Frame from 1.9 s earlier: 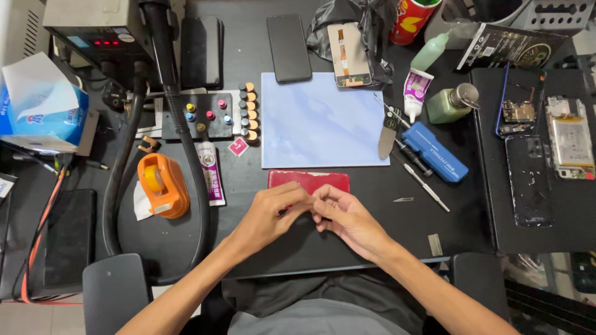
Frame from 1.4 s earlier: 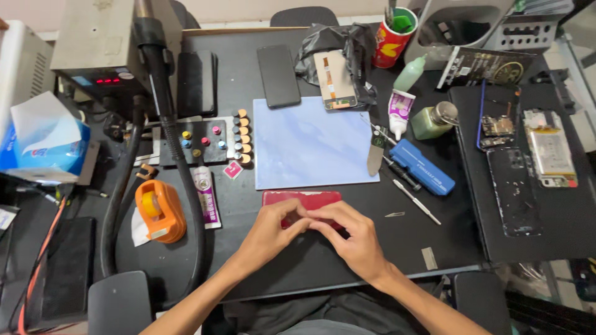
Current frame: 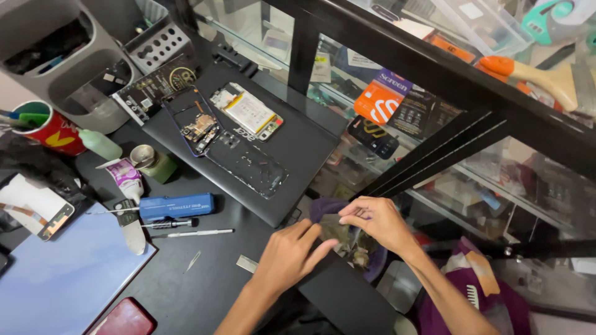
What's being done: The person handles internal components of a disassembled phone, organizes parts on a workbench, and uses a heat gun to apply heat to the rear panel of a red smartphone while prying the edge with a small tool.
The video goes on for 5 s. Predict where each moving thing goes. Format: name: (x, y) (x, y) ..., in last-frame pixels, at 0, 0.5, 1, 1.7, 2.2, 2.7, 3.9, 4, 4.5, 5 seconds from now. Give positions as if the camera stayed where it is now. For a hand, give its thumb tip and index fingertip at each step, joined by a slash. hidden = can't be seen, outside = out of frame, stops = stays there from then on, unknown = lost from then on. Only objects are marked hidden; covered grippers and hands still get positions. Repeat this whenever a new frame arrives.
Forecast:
black heat gun with hose: outside outside outside outside outside outside (38, 305) outside outside hidden
small scrap of clear plastic film: (335, 223) (361, 227) hidden hidden hidden hidden hidden hidden hidden hidden
left hand: (334, 244)/(316, 238) (342, 225)/(327, 218) (336, 225)/(325, 219) (156, 298)/(154, 282) outside outside outside outside outside unknown
right hand: (343, 218)/(342, 212) (363, 216)/(365, 211) (363, 206)/(359, 199) (212, 247)/(213, 245) outside outside outside outside outside outside

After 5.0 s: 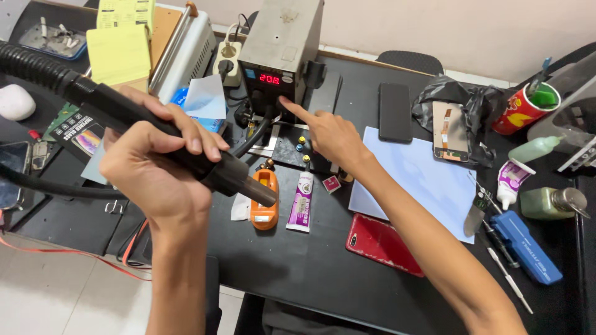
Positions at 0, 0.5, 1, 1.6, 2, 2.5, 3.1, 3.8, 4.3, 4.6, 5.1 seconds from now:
black heat gun with hose: (158, 133) (171, 129) (173, 125) (176, 129) (198, 135) (367, 212) (443, 223) (423, 204) (393, 195) (386, 190) (398, 204)
flat metal pry tool with black handle: (476, 215) (476, 215) (476, 215) (476, 215) (476, 215) (476, 215) (476, 215) (476, 215) (476, 215) (476, 215) (469, 204)
left hand: (167, 135)/(159, 119) (178, 130)/(171, 114) (182, 126)/(173, 111) (190, 130)/(180, 113) (212, 137)/(205, 121) (400, 221)/(388, 198) (472, 238)/(462, 237) (450, 214)/(445, 207) (430, 200)/(418, 194) (425, 195)/(413, 191) (432, 213)/(419, 211)
right hand: (315, 131)/(283, 98) (332, 141)/(317, 107) (310, 122)/(281, 89) (310, 123)/(284, 92) (309, 136)/(301, 115) (453, 221)/(427, 242) (549, 290)/(510, 297) (462, 231)/(469, 223) (463, 232)/(475, 223) (457, 236)/(465, 230) (455, 233)/(468, 223)

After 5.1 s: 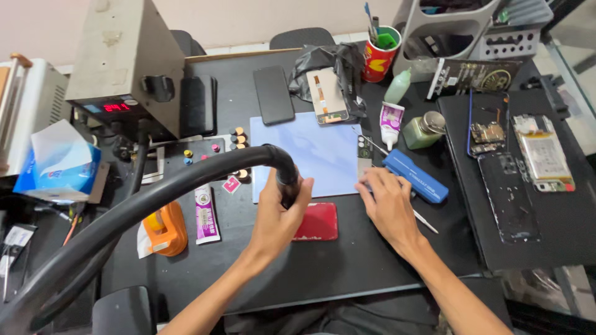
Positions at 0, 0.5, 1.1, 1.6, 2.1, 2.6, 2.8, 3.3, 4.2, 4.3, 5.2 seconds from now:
black heat gun with hose: (289, 184) (310, 186) (303, 191) (274, 192) (277, 208) (255, 238) (259, 235) (257, 232) (306, 210) (306, 204) (334, 192)
flat metal pry tool with black handle: (364, 157) (366, 166) (390, 214) (368, 251) (366, 254) (366, 255) (365, 256) (364, 258) (365, 233) (365, 228) (389, 219)
left hand: (311, 182)/(300, 185) (333, 181)/(323, 180) (326, 186)/(314, 186) (299, 178)/(288, 191) (300, 207)/(282, 214) (287, 238)/(306, 211) (293, 241)/(305, 205) (294, 237)/(305, 206) (335, 224)/(310, 213) (335, 216)/(312, 213) (357, 204)/(346, 205)
right hand: (357, 188)/(363, 175) (366, 184)/(376, 165) (393, 196)/(389, 198) (355, 246)/(359, 255) (354, 244)/(356, 252) (354, 243)/(357, 251) (352, 242)/(356, 252) (352, 242)/(355, 254) (358, 233)/(353, 222) (360, 232)/(354, 216) (384, 227)/(381, 202)

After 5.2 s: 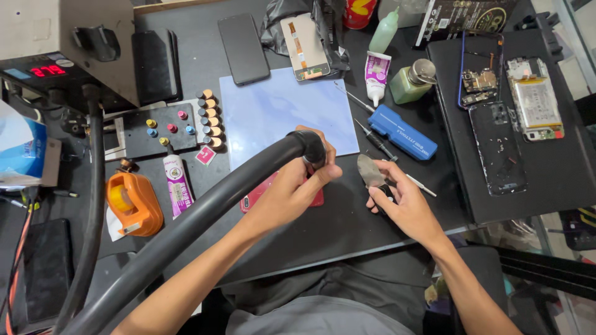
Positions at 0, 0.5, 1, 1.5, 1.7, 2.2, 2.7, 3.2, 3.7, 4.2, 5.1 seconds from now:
black heat gun with hose: (314, 158) (294, 142) (273, 137) (243, 139) (231, 136) (243, 134) (209, 128) (268, 133) (305, 139) (331, 156) (318, 174)
flat metal pry tool with black handle: (375, 181) (370, 178) (364, 174) (350, 178) (339, 187) (334, 181) (325, 187) (361, 161) (373, 163) (367, 162) (352, 162)
red smartphone: (279, 190) (279, 190) (279, 190) (279, 190) (279, 190) (257, 194) (271, 189) (261, 175) stops
left hand: (340, 170)/(327, 172) (319, 153)/(305, 149) (303, 148)/(286, 152) (274, 144)/(261, 147) (263, 139)/(248, 139) (273, 142)/(254, 148) (246, 127)/(227, 129) (300, 138)/(286, 144) (339, 143)/(319, 135) (359, 169)/(339, 159) (338, 187)/(326, 170)
right hand: (370, 191)/(368, 165) (366, 187)/(366, 162) (360, 183)/(360, 159) (338, 188)/(346, 174) (317, 210)/(347, 195) (315, 207)/(330, 168) (314, 210)/(317, 163) (336, 186)/(347, 139) (380, 171)/(368, 151) (375, 166)/(366, 150) (360, 162)/(350, 147)

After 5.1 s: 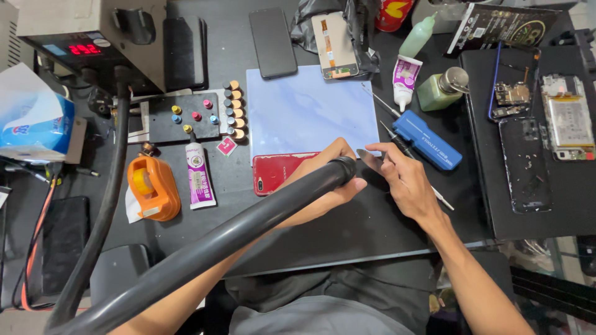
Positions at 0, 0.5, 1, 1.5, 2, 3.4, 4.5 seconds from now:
black heat gun with hose: (342, 172) (314, 174) (284, 172) (287, 173) (333, 173) (350, 130) (298, 118)
flat metal pry tool with black handle: (374, 163) (370, 153) (372, 145) (369, 147) (385, 151) (387, 167) (386, 167)
left hand: (362, 186)/(350, 168) (334, 190)/(322, 177) (306, 191)/(287, 181) (307, 194)/(288, 182) (348, 193)/(340, 176) (383, 143)/(362, 134) (329, 122)/(303, 132)
right hand: (384, 164)/(371, 148) (384, 152)/(366, 139) (386, 144)/(369, 134) (383, 143)/(366, 135) (402, 153)/(382, 139) (400, 169)/(384, 153) (400, 167)/(382, 153)

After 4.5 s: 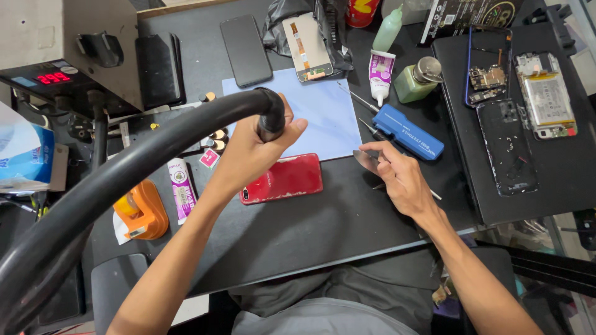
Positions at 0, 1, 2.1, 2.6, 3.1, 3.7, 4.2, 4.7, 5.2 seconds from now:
black heat gun with hose: (271, 123) (310, 146) (325, 164) (294, 141) (267, 113) (286, 132) (313, 154) (327, 162) (324, 160)
left hand: (302, 124)/(278, 135) (347, 148)/(323, 154) (357, 170)/(335, 170) (331, 134)/(307, 141) (297, 111)/(276, 126) (322, 123)/(304, 132) (350, 153)/(328, 163) (352, 174)/(342, 169) (348, 174)/(336, 169)

